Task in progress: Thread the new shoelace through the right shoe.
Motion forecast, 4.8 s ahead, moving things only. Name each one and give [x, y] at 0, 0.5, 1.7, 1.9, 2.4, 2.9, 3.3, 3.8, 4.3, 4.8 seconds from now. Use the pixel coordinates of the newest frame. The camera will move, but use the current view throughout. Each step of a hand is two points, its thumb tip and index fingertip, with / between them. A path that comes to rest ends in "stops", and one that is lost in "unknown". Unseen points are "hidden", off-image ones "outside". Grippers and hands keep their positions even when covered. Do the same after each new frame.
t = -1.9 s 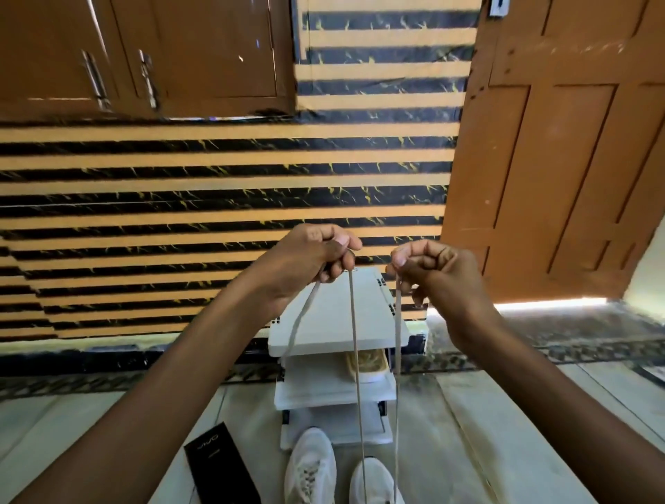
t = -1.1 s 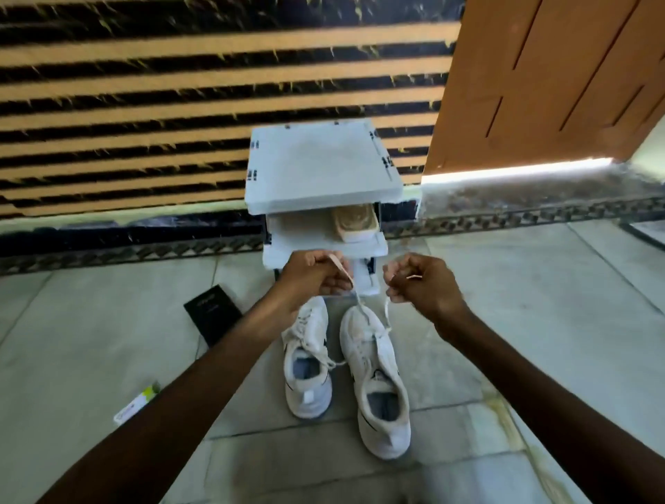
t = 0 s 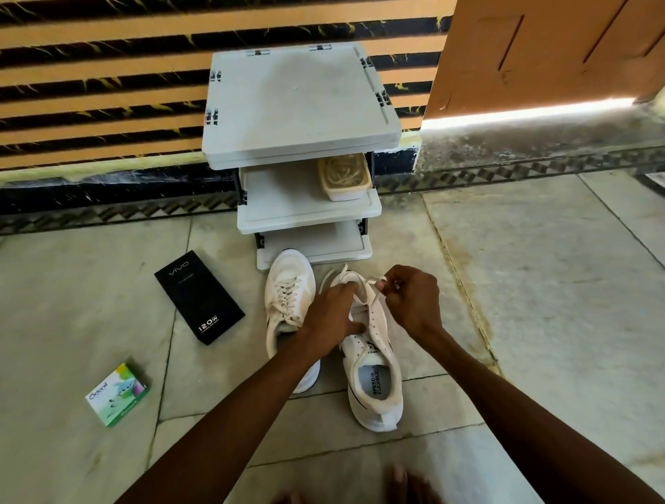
white shoelace: [372, 285] [376, 285] outside outside hidden hidden outside outside [382, 307] [385, 304]
right hand: [379, 282]/[384, 290] [379, 255]/[389, 264] unknown

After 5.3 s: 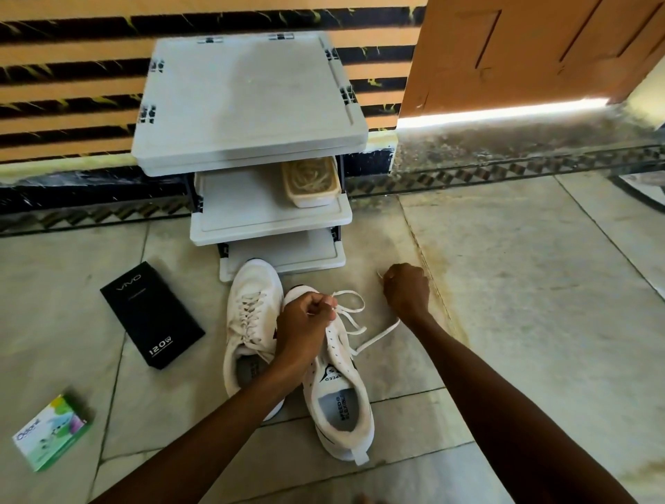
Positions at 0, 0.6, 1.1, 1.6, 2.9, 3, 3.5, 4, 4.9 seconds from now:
white shoelace: [356, 324] [347, 300] outside hidden [348, 336] [350, 334] [347, 296] [345, 298] [359, 288]
left hand: [328, 303]/[335, 304] [281, 217]/[288, 212] unknown
right hand: [394, 284]/[390, 282] [362, 202]/[349, 204] unknown

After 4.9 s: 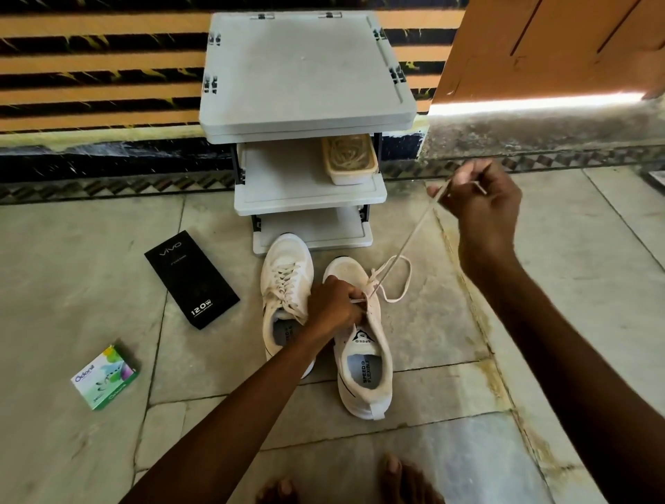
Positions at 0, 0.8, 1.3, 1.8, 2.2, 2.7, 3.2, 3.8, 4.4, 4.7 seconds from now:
white shoelace: [397, 260] [372, 275] [380, 269] [369, 273] [358, 265] [375, 277] [369, 267] [402, 309] [399, 321] [399, 321]
left hand: [365, 317]/[363, 299] [327, 261]/[336, 254] [333, 269]/[361, 248] [331, 255]/[345, 244] [362, 238]/[355, 214] [328, 308]/[335, 287] [347, 313]/[336, 284] [351, 318]/[339, 280] [343, 311]/[332, 274] [333, 309]/[331, 268]
right hand: [451, 193]/[455, 185] [379, 302]/[382, 304] [373, 293]/[373, 290] [372, 304]/[364, 301] [379, 309]/[366, 311] [391, 264]/[379, 262] [364, 291]/[375, 307] [384, 286]/[390, 306] [358, 284]/[352, 282] [370, 288]/[360, 285]

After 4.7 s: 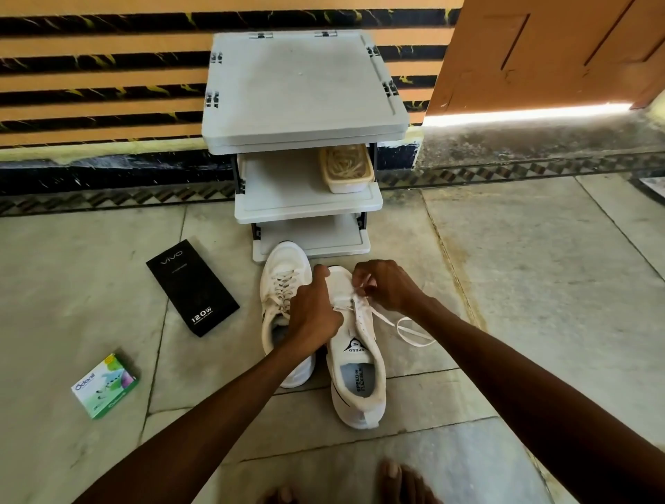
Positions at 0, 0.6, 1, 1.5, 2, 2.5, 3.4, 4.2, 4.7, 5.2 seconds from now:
white shoelace: [397, 325] [404, 330] [412, 292] [408, 295] [417, 310] [395, 306] [401, 318] [402, 318] [401, 285] [397, 211]
left hand: [332, 313]/[329, 274] [340, 313]/[326, 289] [341, 317]/[328, 293] [336, 312]/[336, 300] [335, 309]/[343, 306] [323, 252]/[331, 228] [337, 310]/[345, 292] [329, 306]/[338, 306] unknown
right hand: [368, 293]/[358, 290] [356, 292]/[347, 293] [350, 311]/[357, 306] [347, 305]/[352, 306] [363, 307]/[351, 298] [342, 330]/[355, 339] [343, 326]/[355, 337] [345, 324]/[355, 335] [343, 324]/[355, 335] [342, 323]/[351, 328]

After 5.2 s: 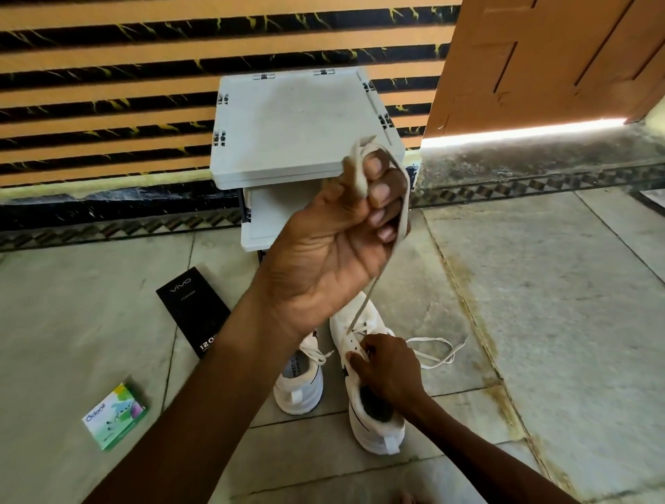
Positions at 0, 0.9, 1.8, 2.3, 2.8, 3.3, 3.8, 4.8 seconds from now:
white shoelace: [395, 247] [346, 294] [391, 344] [358, 327] [373, 331] [375, 332] [374, 332] [398, 344]
left hand: [375, 183]/[381, 172] [354, 270]/[351, 262] [324, 280]/[320, 285] [350, 322]/[357, 320] [365, 336]/[362, 289] [366, 335]/[359, 302] [369, 335]/[344, 302] [368, 340]/[372, 320]
right hand: [349, 348]/[358, 352] [345, 339]/[353, 324] [350, 282]/[334, 260] [364, 366]/[366, 330] [397, 354]/[381, 343] [387, 348]/[378, 343] [385, 332]/[383, 339] [388, 300]/[385, 305]

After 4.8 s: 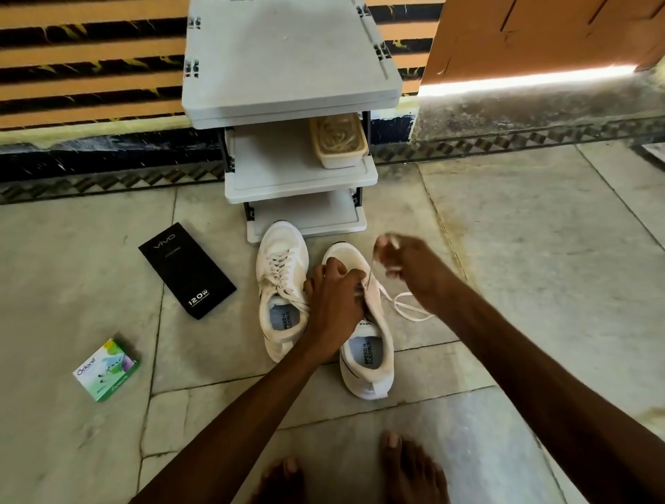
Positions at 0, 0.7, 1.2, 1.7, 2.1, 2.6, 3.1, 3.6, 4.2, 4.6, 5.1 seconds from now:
white shoelace: [390, 296] [367, 258] [382, 249] [397, 283] [397, 299] [395, 317] [393, 305] [384, 250] [409, 281] [397, 301] [390, 323]
left hand: [360, 294]/[363, 274] [359, 294]/[363, 277] [363, 297]/[363, 270] [364, 298]/[363, 271] [360, 293]/[364, 274] [356, 293]/[361, 276] [361, 285]/[364, 274] [344, 188]/[352, 189] [346, 250]/[357, 263] [337, 260]/[349, 247] [366, 312]/[352, 276]
right hand: [380, 253]/[377, 257] [364, 281]/[376, 294] [405, 177]/[391, 201] [399, 204]/[404, 221] [395, 275]/[411, 301] [401, 288]/[395, 286] [373, 253]/[385, 270] [395, 287]/[403, 295] [394, 218]/[384, 225] [377, 257]/[389, 237] [366, 284]/[360, 283]

